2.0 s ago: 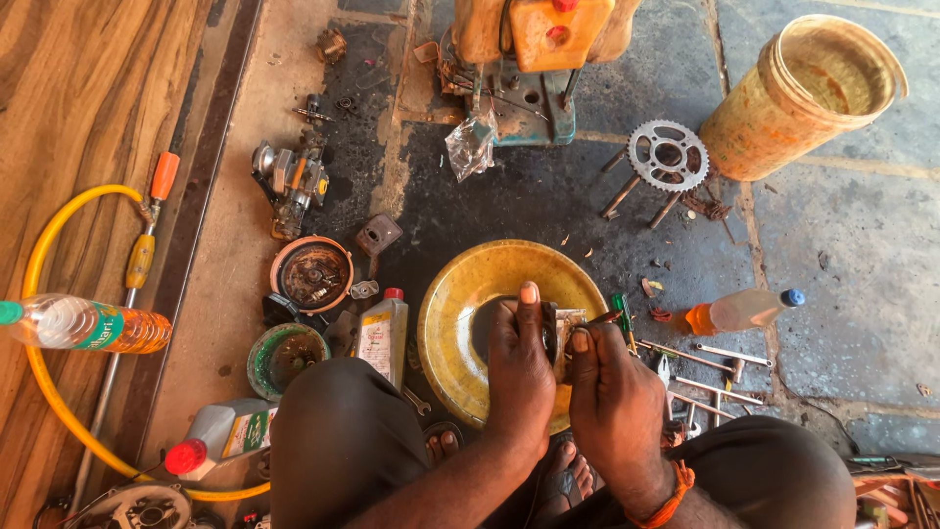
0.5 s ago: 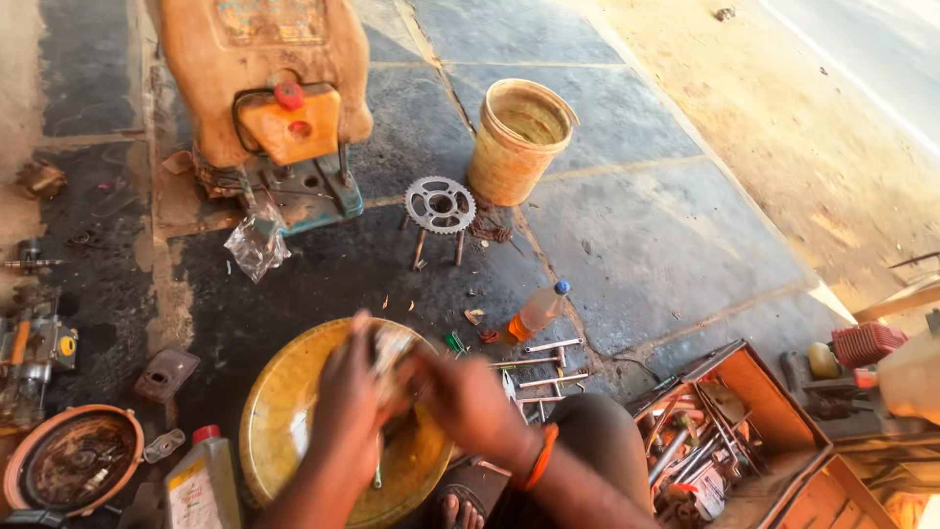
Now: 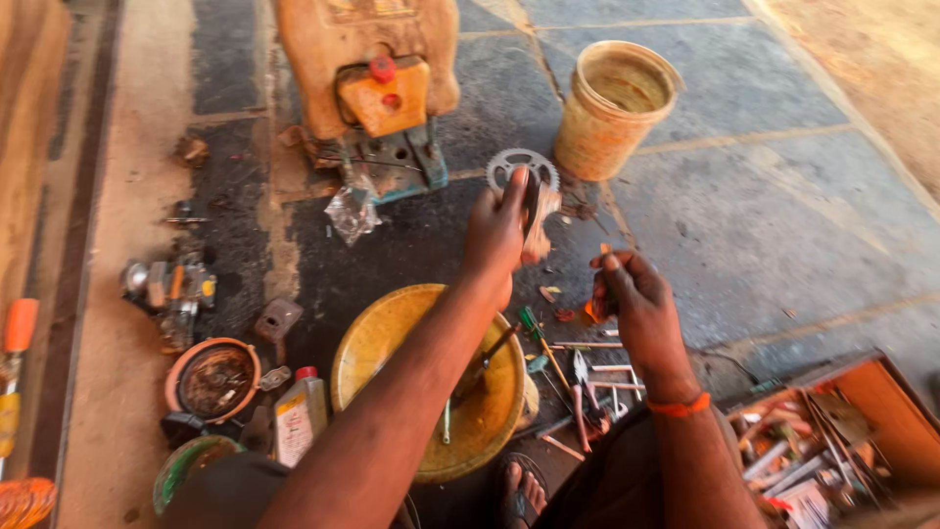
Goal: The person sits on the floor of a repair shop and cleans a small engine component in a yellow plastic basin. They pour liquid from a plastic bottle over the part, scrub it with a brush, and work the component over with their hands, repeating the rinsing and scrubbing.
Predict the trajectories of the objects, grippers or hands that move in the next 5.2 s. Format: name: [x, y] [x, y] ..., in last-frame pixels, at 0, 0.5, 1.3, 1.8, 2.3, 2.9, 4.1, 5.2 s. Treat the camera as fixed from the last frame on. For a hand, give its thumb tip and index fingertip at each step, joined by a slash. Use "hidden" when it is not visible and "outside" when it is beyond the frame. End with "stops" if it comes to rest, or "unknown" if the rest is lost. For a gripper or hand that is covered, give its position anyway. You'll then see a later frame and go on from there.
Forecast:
small metal engine cylinder: [536, 220] [462, 366] [450, 364] [452, 366] [460, 370] [457, 373] [458, 372] [453, 365]
small green-handled scraper blade: hidden [488, 344] [486, 366] [493, 374] [500, 381] [499, 388] hidden [494, 361]
left hand: [522, 173]/[527, 202] [428, 322]/[456, 338] [406, 327]/[439, 348] [410, 327]/[442, 353] [421, 326]/[452, 354] [433, 326]/[452, 347] [438, 326]/[461, 342] [422, 314]/[451, 334]
right hand: [609, 263]/[594, 271] [496, 352]/[494, 335] [462, 362]/[461, 344] [466, 371]/[463, 353] [474, 377]/[472, 361] [474, 387]/[471, 366] [502, 377]/[493, 361] [486, 365]/[483, 347]

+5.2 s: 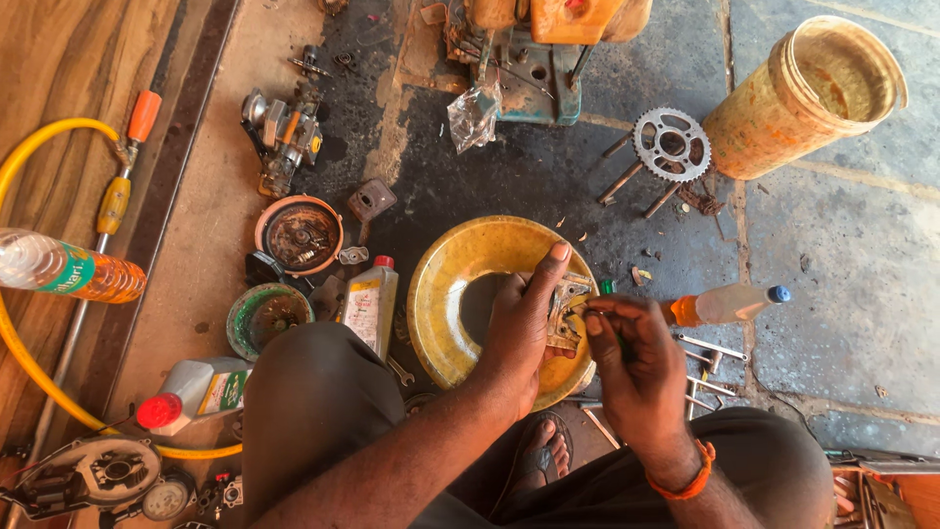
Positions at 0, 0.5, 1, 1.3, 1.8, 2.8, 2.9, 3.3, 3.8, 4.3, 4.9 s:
small metal engine cylinder: [566, 314] [572, 321] [575, 341] [579, 344] [576, 352] [572, 341] [570, 344] [568, 334] [564, 331] [531, 323] [535, 298]
small green-handled scraper blade: [605, 326] [616, 351] [623, 366] [626, 371] [639, 397] [622, 366] [622, 368] [602, 363] [596, 361] [602, 345] [609, 328]
left hand: [559, 252]/[568, 282] [579, 266]/[584, 299] [590, 287]/[587, 315] [596, 289]/[585, 323] [612, 310]/[590, 349] [596, 286]/[597, 324] [598, 287]/[593, 331] [596, 286]/[598, 316] [584, 283]/[566, 312] [542, 271]/[542, 298] [512, 254]/[532, 262]
right hand: [596, 327]/[598, 308] [585, 345]/[592, 330] [591, 365]/[593, 354] [594, 371]/[592, 361] [611, 398]/[601, 391] [589, 364]/[587, 347] [590, 368]/[584, 348] [572, 375]/[588, 342] [569, 363]/[574, 346] [706, 296]/[718, 294] [592, 347]/[600, 305]

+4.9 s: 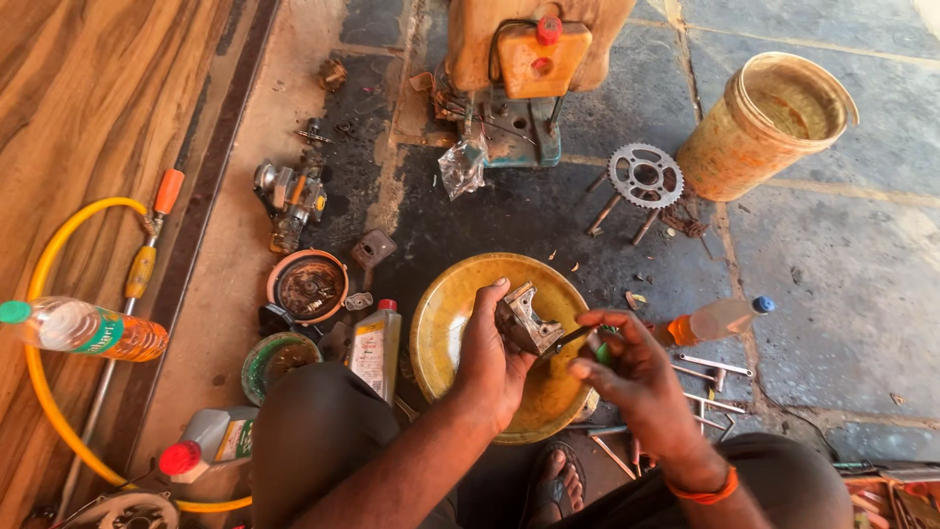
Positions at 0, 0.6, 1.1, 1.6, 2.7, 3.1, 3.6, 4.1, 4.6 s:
small metal engine cylinder: [524, 323] [560, 418] [535, 377] [536, 375] [536, 383] [539, 380] [540, 377] [541, 381] [543, 372]
small green-handled scraper blade: [598, 347] [617, 398] [591, 351] [571, 348] [570, 369] [597, 376] [606, 378] [609, 390] [615, 384]
left hand: [499, 285]/[519, 291] [545, 331]/[572, 394] [528, 335]/[543, 345] [519, 334]/[540, 343] [520, 324]/[542, 351] [518, 320]/[546, 351] [517, 315]/[545, 345] [516, 320]/[545, 347] [517, 307]/[551, 345]
right hand: [583, 366]/[587, 327] [607, 437]/[587, 401] [602, 356]/[586, 350] [576, 360]/[569, 341] [580, 380]/[568, 363] [575, 373]/[572, 354] [582, 377]/[582, 350] [586, 385]/[576, 364] [591, 378]/[582, 353]

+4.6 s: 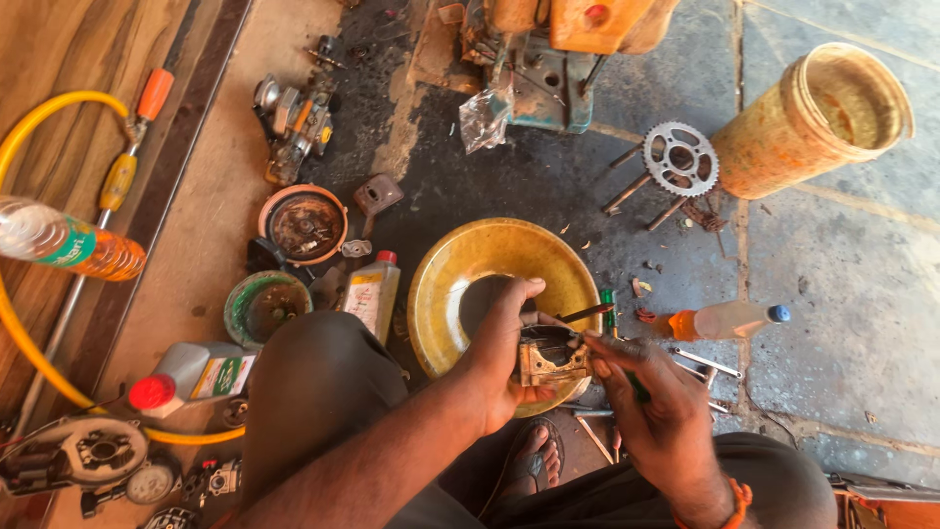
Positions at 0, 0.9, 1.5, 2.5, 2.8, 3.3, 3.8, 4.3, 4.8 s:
small metal engine cylinder: [552, 356] [565, 334] [553, 345] [626, 312] [657, 315] [588, 349] [564, 341] stops
small green-handled scraper blade: [629, 379] [599, 327] [589, 350] [671, 330] [742, 337] [692, 349] [633, 363] [635, 366] [631, 378]
left hand: [536, 284]/[564, 327] [573, 295]/[572, 314] [568, 303]/[558, 328] [671, 305]/[643, 298] [700, 320]/[672, 299] [591, 307]/[597, 329] [561, 296]/[573, 323] [566, 299]/[577, 325] [569, 295]/[560, 322]
right hand: [604, 369]/[598, 342] [606, 347]/[606, 336] [589, 366]/[591, 358] [660, 339]/[644, 337] [717, 341]/[712, 333] [680, 347]/[655, 335] [605, 349]/[601, 322] [609, 351]/[611, 331] [606, 366]/[607, 343]

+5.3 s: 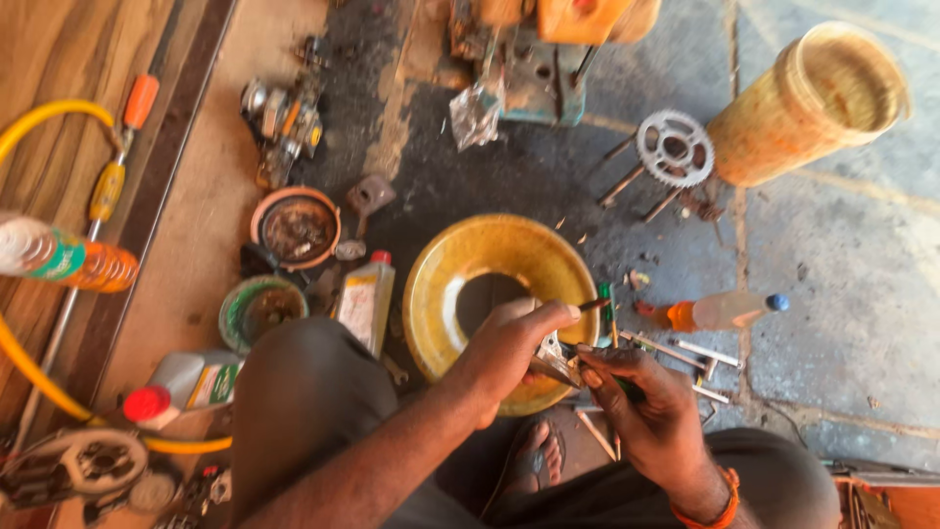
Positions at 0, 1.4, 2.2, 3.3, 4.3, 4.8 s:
small metal engine cylinder: [555, 359] [565, 343] [557, 354] [557, 353] [527, 352] [529, 323]
left hand: [566, 310]/[571, 331] [566, 299]/[567, 321] [567, 307]/[569, 327] [561, 304]/[558, 331] [518, 303]/[541, 305] [505, 292]/[521, 284]
right hand: [599, 379]/[591, 358] [601, 355]/[601, 329] [600, 375]/[596, 351] [591, 372]/[587, 347] [574, 384]/[560, 358] [602, 363]/[596, 334]

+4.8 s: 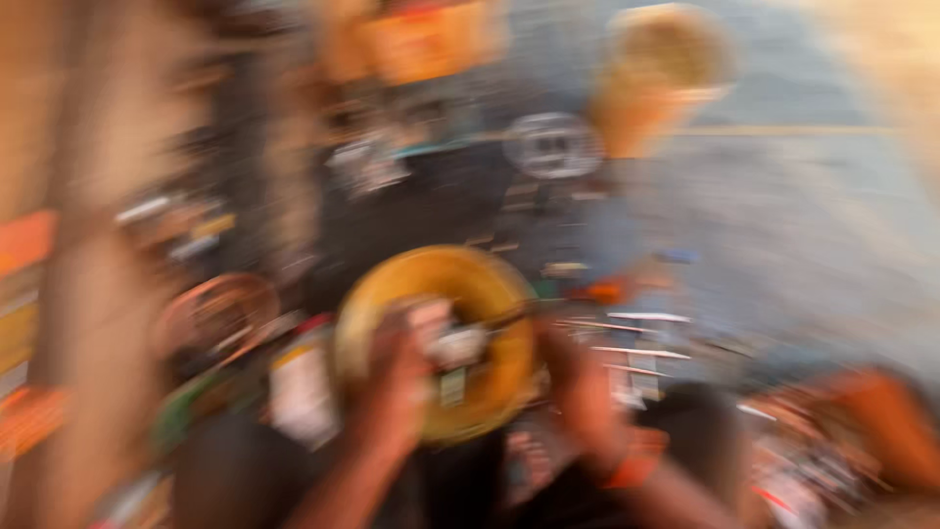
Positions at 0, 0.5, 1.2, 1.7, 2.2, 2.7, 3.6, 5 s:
small metal engine cylinder: [452, 345] [468, 340] [462, 345] [456, 358] [469, 385] [474, 377] [468, 375] [468, 357]
small green-handled scraper blade: hidden [566, 371] [571, 361] [581, 351] [531, 369] [531, 372] [548, 342] hidden
left hand: [418, 325]/[438, 311] [466, 321]/[456, 320] [455, 312]/[453, 319] [435, 299]/[456, 328] [442, 308]/[462, 356] [440, 304]/[461, 351] [439, 307]/[463, 345] [454, 313]/[464, 342]
right hand: [532, 362]/[517, 336] [529, 337]/[535, 324] [535, 339]/[535, 329] [541, 326]/[542, 314] [502, 355]/[506, 334] [502, 353]/[512, 340] [514, 339]/[521, 330] [493, 389]/[484, 376]

